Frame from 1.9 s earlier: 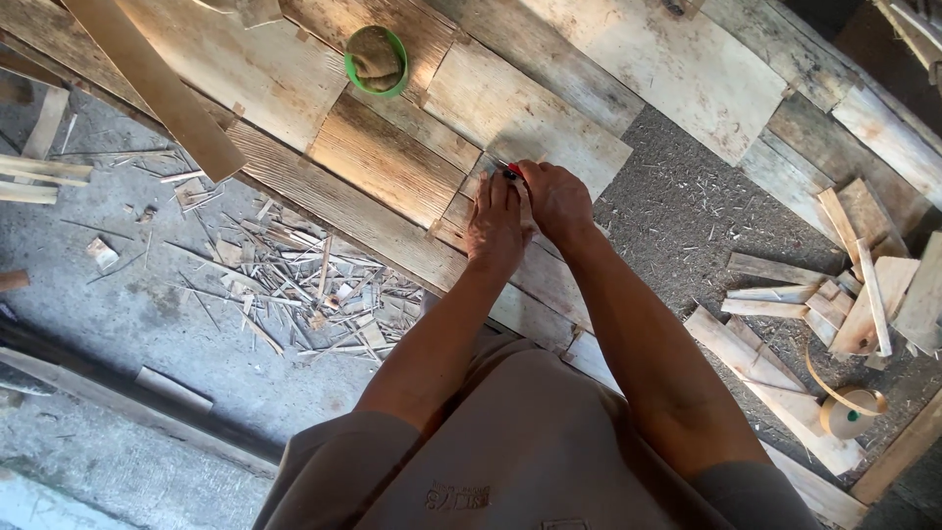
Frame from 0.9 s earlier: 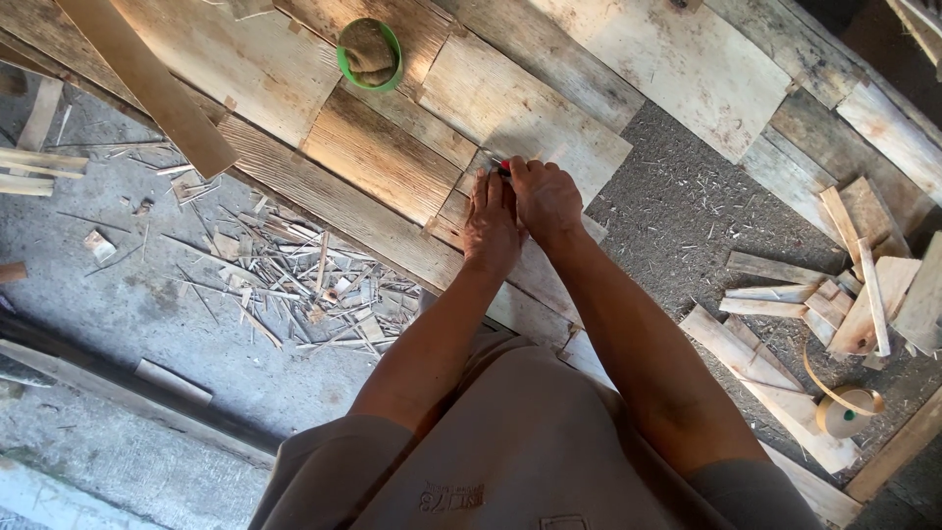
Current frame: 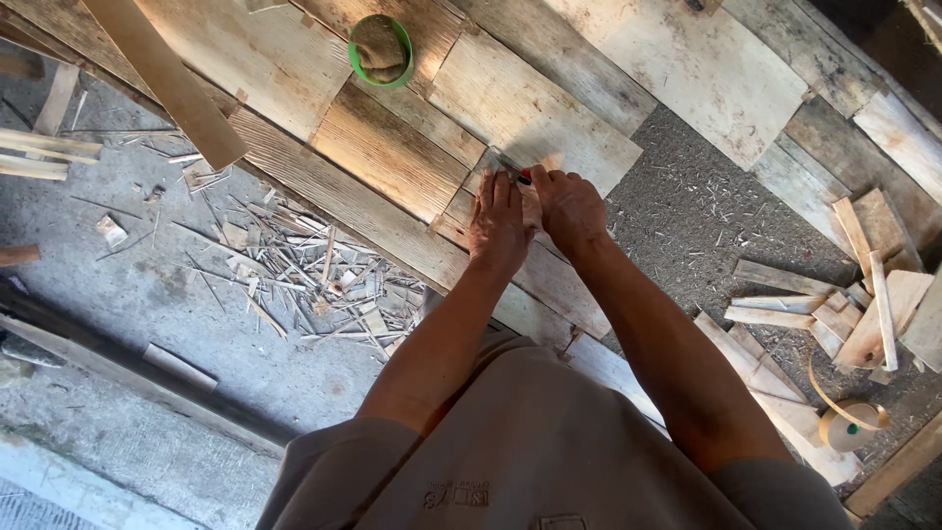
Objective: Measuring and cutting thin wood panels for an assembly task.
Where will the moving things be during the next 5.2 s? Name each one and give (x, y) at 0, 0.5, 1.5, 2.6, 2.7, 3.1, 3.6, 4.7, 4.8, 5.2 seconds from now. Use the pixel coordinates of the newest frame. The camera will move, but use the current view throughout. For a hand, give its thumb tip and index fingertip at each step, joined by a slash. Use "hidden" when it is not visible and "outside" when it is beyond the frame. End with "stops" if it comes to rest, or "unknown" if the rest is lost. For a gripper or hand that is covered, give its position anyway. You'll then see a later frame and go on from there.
red utility knife: (525, 178) (531, 184) (711, 209) (700, 211) (699, 211) (703, 211) (701, 221) (686, 239) stops
thin gray wood panel with a knot: (534, 211) (535, 212) (662, 203) stops
left hand: (533, 232)/(511, 178) (532, 233)/(509, 179) (617, 256)/(631, 204) (627, 284)/(657, 239) (628, 285)/(660, 238) (625, 281)/(659, 236) stops
right hand: (547, 196)/(537, 176) (553, 204)/(540, 180) (708, 222)/(709, 206) (698, 219)/(712, 203) (690, 225)/(709, 202) (695, 225)/(716, 199) (700, 228)/(707, 209) (683, 246)/(690, 232) stops

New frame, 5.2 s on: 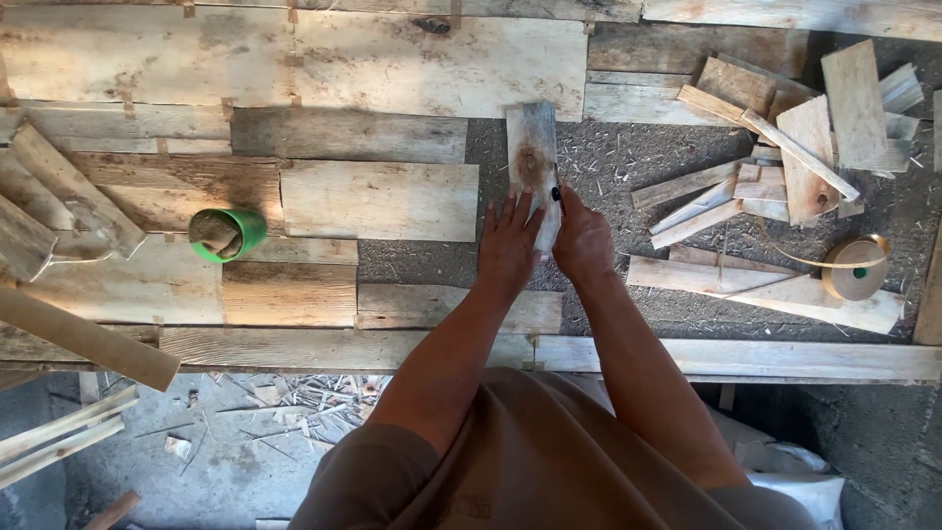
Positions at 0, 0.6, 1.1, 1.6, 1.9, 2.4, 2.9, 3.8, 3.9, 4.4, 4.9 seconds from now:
red utility knife: (558, 200) (560, 223) (561, 233) (560, 244) (561, 249) (561, 265) (566, 292) (557, 167) stops
right hand: (555, 212)/(559, 189) (568, 237)/(562, 212) (569, 250)/(564, 221) (568, 259)/(562, 231) (568, 261)/(564, 238) (564, 278)/(564, 255) (570, 303)/(569, 280) (559, 176)/(561, 148) (558, 178)/(559, 147) (559, 177)/(557, 150) (556, 175)/(551, 158)

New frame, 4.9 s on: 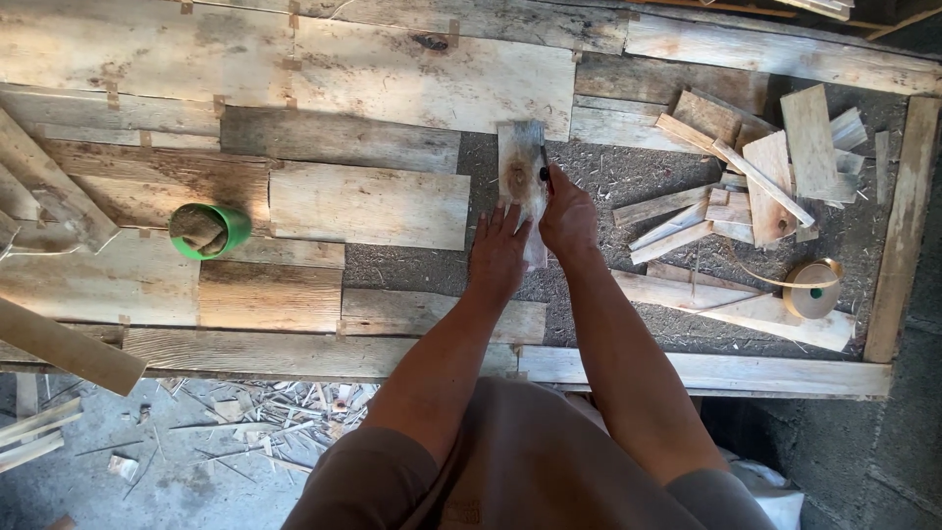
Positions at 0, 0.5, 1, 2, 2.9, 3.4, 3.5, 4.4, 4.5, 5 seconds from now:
red utility knife: (548, 181) (547, 193) (546, 211) (556, 287) (554, 268) (551, 266) (551, 269) (549, 286) (549, 289) (555, 307)
right hand: (549, 189)/(545, 173) (556, 205)/(550, 183) (549, 223)/(549, 198) (561, 301)/(561, 275) (558, 276)/(559, 253) (555, 273)/(552, 255) (555, 275)/(551, 258) (553, 299)/(556, 274) (553, 302)/(557, 277) (558, 319)/(559, 294)

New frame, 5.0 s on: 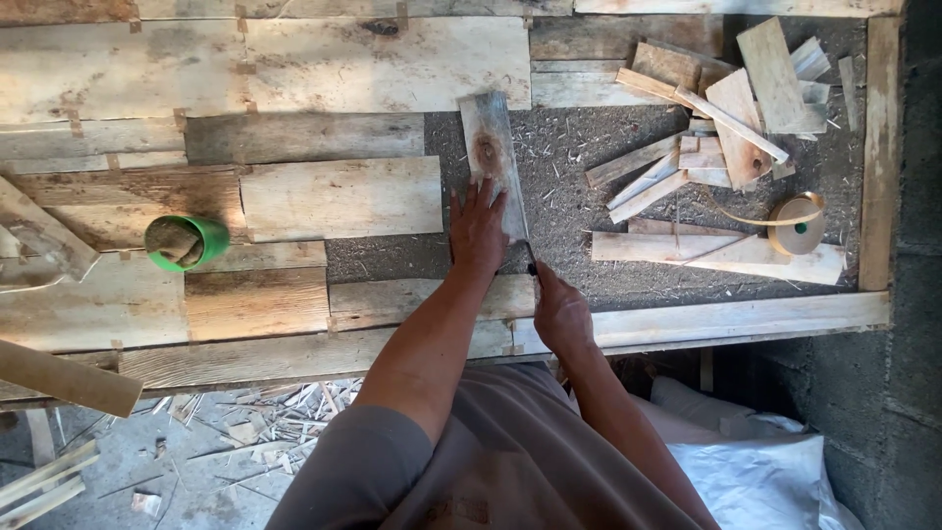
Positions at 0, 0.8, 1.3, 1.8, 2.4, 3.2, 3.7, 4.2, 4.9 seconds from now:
red utility knife: (536, 275) (512, 150) (509, 151) (513, 164) (509, 181) (528, 254) (571, 220) (575, 198) (571, 238)
thin gray wood panel with a knot: (493, 166) (489, 169) (488, 168) (489, 166) (485, 165) (487, 168) (485, 168) (480, 165) (480, 149)
thin wood sliver: hidden hidden hidden hidden hidden (512, 171) (525, 167) (522, 165) (543, 171)
left hand: (506, 238)/(503, 189) (500, 235)/(500, 191) (503, 239)/(499, 191) (503, 238)/(499, 189) (500, 236)/(496, 188) (501, 239)/(499, 192) (501, 242)/(498, 192) (498, 241)/(493, 189) (509, 223)/(503, 226)
right hand: (541, 286)/(538, 262) (516, 161)/(511, 134) (524, 167)/(513, 138) (521, 175)/(512, 153) (514, 194)/(510, 169) (536, 264)/(528, 238) (562, 240)/(552, 223) (547, 218)/(564, 212) (548, 248)/(555, 247)

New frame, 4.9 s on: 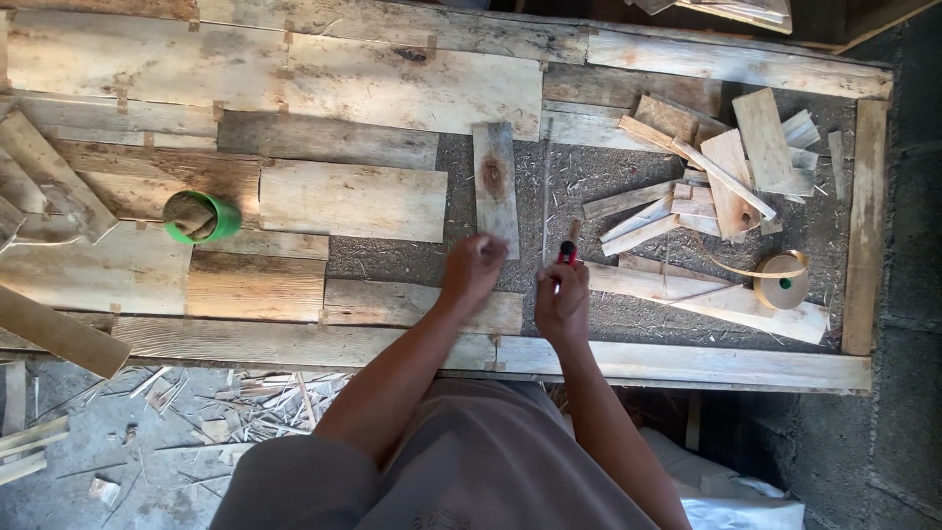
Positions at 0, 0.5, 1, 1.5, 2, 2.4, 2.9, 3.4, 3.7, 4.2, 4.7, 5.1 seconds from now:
red utility knife: (565, 261) (480, 262) (559, 205) (566, 223) stops
thin gray wood panel with a knot: (496, 190) (496, 190) (496, 190) (496, 190) (482, 167) (484, 170) (398, 252) (373, 258) (370, 257) (390, 252) stops
thin wood sliver: (546, 203) (378, 264) (328, 337) (291, 391) stops
left hand: (510, 248)/(504, 251) (426, 286)/(429, 295) (305, 381)/(313, 384) (259, 371)/(258, 386) (250, 381)/(225, 384) (253, 355)/(245, 351) (307, 306)/(295, 287) (315, 293)/(313, 266) stops
right hand: (544, 273)/(551, 274) (475, 291)/(463, 280) (539, 239)/(548, 212) (500, 240)/(530, 206) (476, 242)/(511, 198) (484, 241)/(528, 204) (462, 284)/(450, 237) (441, 283)/(424, 231) (439, 282)/(421, 230) (462, 253)/(468, 246) (458, 254)/(468, 251) (455, 249)/(469, 253)

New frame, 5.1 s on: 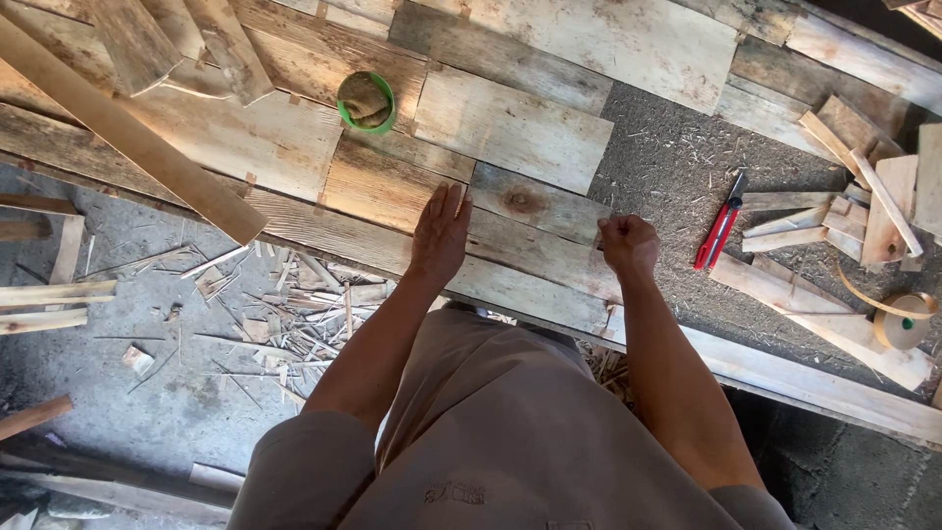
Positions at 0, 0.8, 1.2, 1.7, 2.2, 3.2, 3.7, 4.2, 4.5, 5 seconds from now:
roll of brown paper tape: (902, 321) (902, 321) (902, 321) (902, 321) (902, 321) (902, 321) (902, 321) (902, 321) (902, 321) (873, 301)
left hand: (455, 231)/(465, 195) (464, 229)/(466, 197) (453, 220)/(456, 192) (463, 250)/(448, 208) (466, 251)/(456, 213) (481, 244)/(442, 194) (485, 247)/(443, 196) (480, 242)/(446, 196) (476, 239)/(442, 194) (432, 275)/(398, 242)
right hand: (601, 221)/(610, 230) (600, 224)/(609, 235) (608, 221)/(610, 234) (667, 252)/(662, 254) (688, 320)/(694, 318) (588, 338)/(616, 299) (588, 334)/(617, 297) (624, 330)/(656, 300) (789, 315)/(839, 321) (833, 296)/(894, 320)

